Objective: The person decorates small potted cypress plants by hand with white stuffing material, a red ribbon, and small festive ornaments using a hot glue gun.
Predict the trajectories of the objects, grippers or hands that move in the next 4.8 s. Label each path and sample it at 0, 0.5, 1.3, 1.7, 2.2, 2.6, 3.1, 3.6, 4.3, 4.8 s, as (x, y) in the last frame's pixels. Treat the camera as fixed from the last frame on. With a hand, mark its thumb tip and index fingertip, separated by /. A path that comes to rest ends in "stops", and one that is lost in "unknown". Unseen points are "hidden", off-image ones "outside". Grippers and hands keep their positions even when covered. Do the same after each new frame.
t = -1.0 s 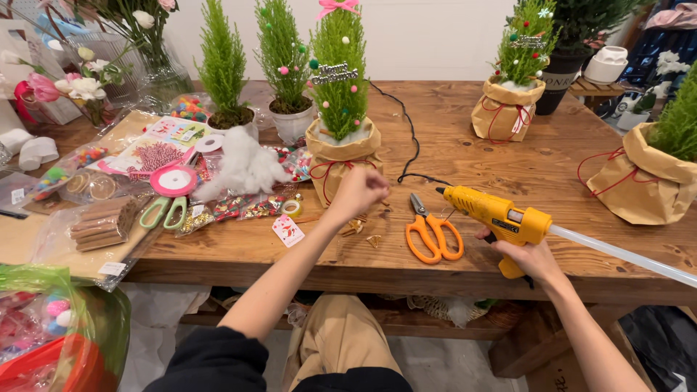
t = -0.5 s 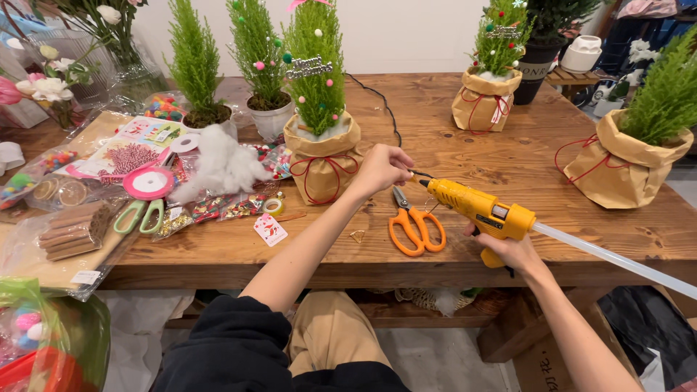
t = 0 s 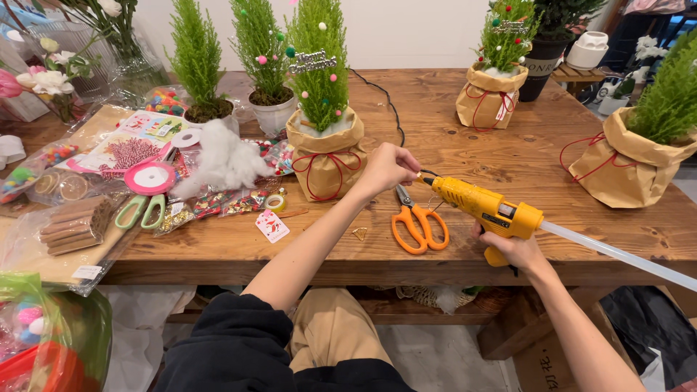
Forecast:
yellow hot glue gun: (494, 212) (492, 211) (493, 211) (482, 209) (476, 209) stops
small gold ornament: (419, 174) (418, 174) (413, 172) (412, 115) (359, 88) hidden hidden hidden hidden hidden
left hand: (415, 178)/(420, 168) (414, 177)/(419, 167) (412, 175)/(415, 164) (414, 119)/(418, 105) (355, 87)/(368, 73) (355, 72)/(360, 77) (345, 89)/(357, 84) (347, 96)/(360, 88) (351, 94)/(360, 89) (353, 88)/(359, 91)

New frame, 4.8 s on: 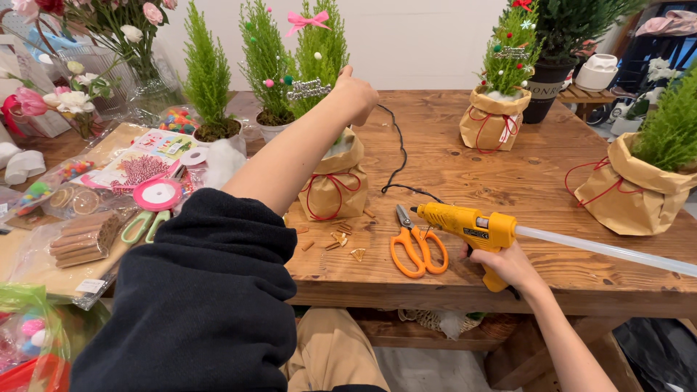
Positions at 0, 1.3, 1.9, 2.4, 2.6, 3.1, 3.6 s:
yellow hot glue gun: (476, 226) (492, 210) (479, 190) stops
left hand: (355, 109)/(361, 112) (276, 246)/(280, 242) (251, 233)/(246, 231) (346, 158)/(323, 157) (334, 153)/(328, 155) (385, 208)/(385, 208) (379, 175)/(381, 177)
right hand: (472, 257)/(466, 254) (467, 235)/(480, 224) (453, 202)/(481, 209) (431, 243)/(435, 233) (391, 205)/(388, 193) (345, 148)/(343, 153) (449, 153)/(445, 171)

